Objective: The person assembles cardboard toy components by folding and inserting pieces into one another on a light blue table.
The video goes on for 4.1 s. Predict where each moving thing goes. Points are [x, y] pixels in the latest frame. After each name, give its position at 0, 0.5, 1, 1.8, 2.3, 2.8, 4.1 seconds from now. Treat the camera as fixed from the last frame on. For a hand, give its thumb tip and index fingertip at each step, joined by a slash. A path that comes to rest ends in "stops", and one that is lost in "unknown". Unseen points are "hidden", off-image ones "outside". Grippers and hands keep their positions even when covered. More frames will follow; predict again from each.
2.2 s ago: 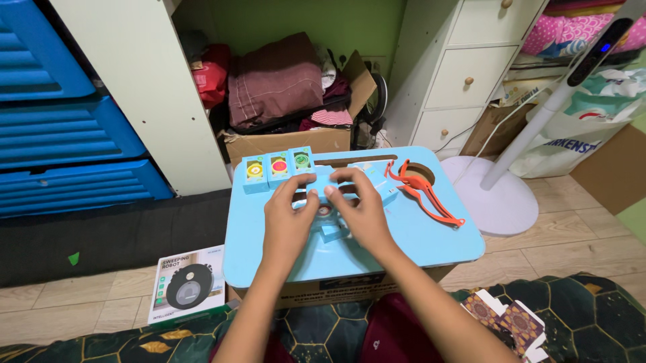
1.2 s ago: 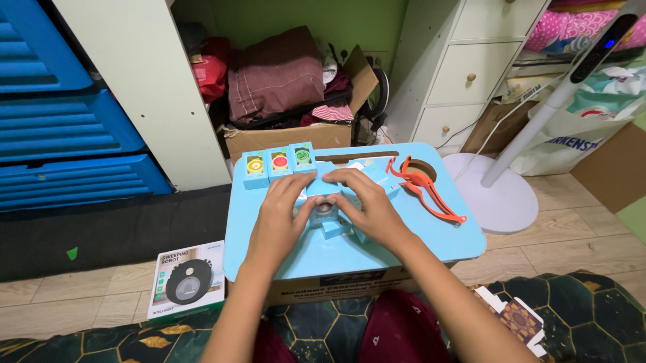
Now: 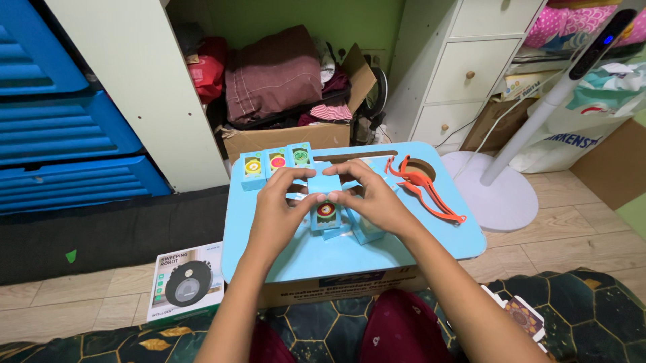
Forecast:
left hand: [323, 198]/[314, 177] [324, 200]/[314, 181] [318, 199]/[314, 177] [314, 206]/[310, 181] [307, 195]/[313, 188] [312, 182]/[313, 190] [289, 188]/[303, 189]
right hand: [330, 198]/[325, 174] [331, 199]/[327, 177] [334, 199]/[328, 175] [334, 198]/[322, 183] [339, 176]/[329, 174] [335, 176]/[332, 171] [333, 182]/[324, 181]

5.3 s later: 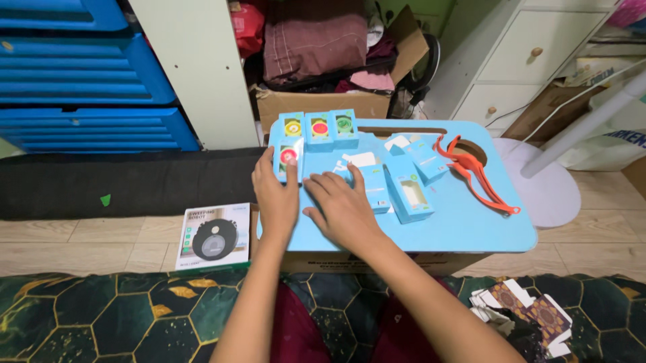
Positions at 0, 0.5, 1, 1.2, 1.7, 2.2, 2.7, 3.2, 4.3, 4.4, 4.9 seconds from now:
blue window box with green watch with red dial: [289, 160] [297, 167] [310, 169] stops
orange toy watch: [462, 171] [462, 171] [462, 171] [476, 171] [468, 147] [372, 183] [367, 205] [368, 203] [370, 203] [369, 205] [368, 196]
left hand: [291, 162]/[271, 149] [313, 173]/[285, 148] [370, 183]/[365, 162] [416, 191]/[414, 169] [424, 187]/[420, 169] [339, 143]/[350, 139] [371, 166]/[372, 158] [377, 168]/[380, 165] [382, 170]/[379, 159] [379, 171]/[377, 165] [375, 172]/[379, 181]
right hand: [307, 211]/[307, 179] [344, 203]/[354, 176] [422, 185]/[438, 169] [474, 179]/[490, 166] [480, 157]/[489, 159] [456, 165]/[437, 162] [408, 167]/[396, 153] [401, 167]/[384, 156] [394, 168]/[383, 165] [396, 166]/[386, 166] [413, 146]/[405, 148]

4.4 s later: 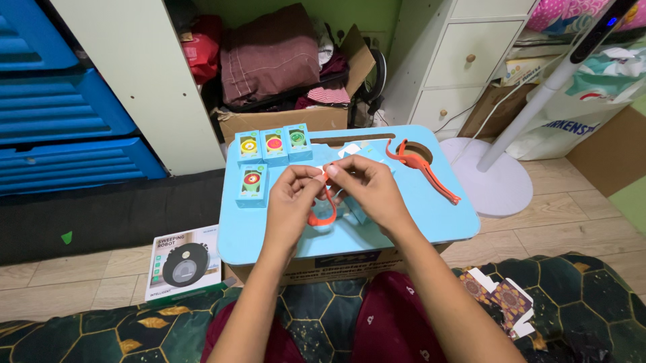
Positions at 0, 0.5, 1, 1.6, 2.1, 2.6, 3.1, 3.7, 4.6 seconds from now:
orange toy watch: [322, 212] [320, 204] [326, 203] [321, 196] [315, 199] [315, 189] [327, 176] [339, 166] [367, 141]
light blue window box: [325, 205] [325, 205] [325, 205] [325, 205] [325, 205] [325, 205] [325, 205] [321, 196] [314, 173]
left hand: [321, 178]/[321, 173] [318, 179]/[324, 187] [322, 178]/[322, 171] [312, 168]/[324, 162] [315, 169]/[309, 169] [304, 169]/[318, 158] [338, 193]/[322, 158] [344, 215]/[293, 167] [282, 190]/[299, 178]
right hand: [334, 171]/[327, 172] [348, 152]/[343, 155] [337, 159]/[329, 159] [334, 166]/[335, 160] [333, 170]/[331, 163] [327, 178]/[325, 171] [337, 167]/[330, 162] [347, 157]/[335, 159] [380, 140]/[373, 137]

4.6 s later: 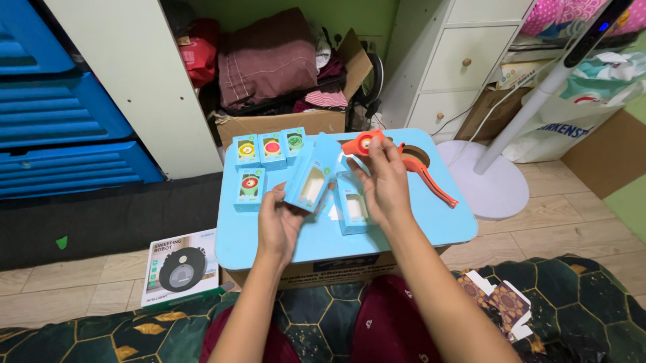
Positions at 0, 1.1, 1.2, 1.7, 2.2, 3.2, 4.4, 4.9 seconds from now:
orange toy watch: [364, 143] [331, 154] [328, 152] [328, 146] [335, 152] [311, 194] [315, 200] [313, 202]
light blue window box: [312, 176] [308, 188] [307, 189] [312, 186] [316, 189] [313, 186] [319, 191] [319, 192]
left hand: [279, 193]/[296, 180] [280, 191]/[298, 186] [280, 193]/[300, 185] [296, 188]/[297, 174] [325, 207]/[302, 172] [327, 206]/[305, 174] [335, 214]/[317, 175] [336, 213]/[306, 181]
right hand: [377, 142]/[370, 139] [332, 149]/[336, 150] [331, 148]/[337, 147] [329, 146]/[335, 147] [333, 158]/[339, 152] [334, 174]/[331, 165] [341, 185]/[335, 179] [335, 181]/[330, 181]

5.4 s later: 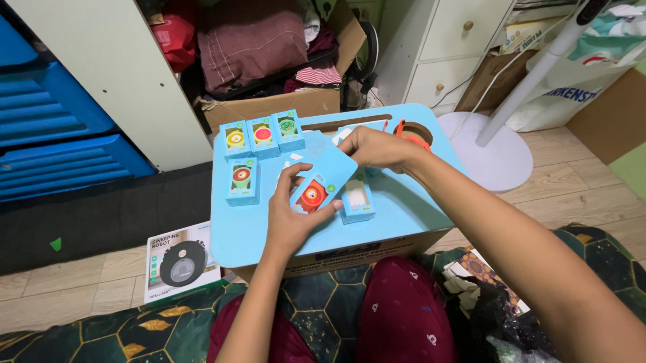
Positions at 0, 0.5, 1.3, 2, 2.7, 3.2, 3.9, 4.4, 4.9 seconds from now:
orange toy watch: [313, 195] [313, 194] [305, 175] [306, 177] [301, 193] [302, 203] [300, 201] [304, 201] [304, 205]
light blue window box: [321, 184] [321, 183] [305, 165] [305, 166] [300, 182] [301, 193] [299, 192] [301, 187] [304, 196]
left hand: [339, 206]/[308, 168] [339, 207]/[308, 168] [296, 175]/[290, 161] [294, 176]/[289, 156] [292, 187]/[282, 161] [291, 186]/[284, 183] [289, 186]/[273, 172] [290, 186]/[272, 174] [294, 187]/[289, 175]
right hand: [342, 174]/[330, 171] [334, 174]/[333, 169] [318, 174]/[318, 152] [320, 168]/[321, 144] [316, 185]/[312, 162] [308, 182]/[312, 174] [305, 183]/[298, 165] [306, 185]/[315, 157] [302, 186]/[307, 175]

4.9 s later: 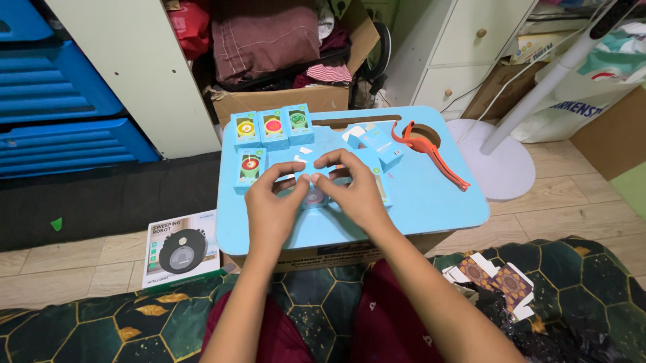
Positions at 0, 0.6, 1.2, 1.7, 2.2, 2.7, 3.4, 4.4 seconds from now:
light blue window box: [314, 189] [314, 186] [314, 183] [313, 184] [316, 184] [317, 185] [317, 189] [325, 201]
left hand: [306, 179]/[300, 167] [306, 187]/[309, 172] [304, 185]/[305, 174] [309, 186]/[305, 160] [312, 183]/[314, 158] [309, 187]/[314, 161] [313, 193]/[309, 159] [311, 175]/[313, 170]
right hand: [313, 179]/[318, 168] [322, 188]/[321, 175] [325, 184]/[325, 167] [321, 192]/[317, 167] [322, 183]/[319, 158] [324, 188]/[320, 158] [326, 194]/[318, 156] [323, 172]/[322, 166]

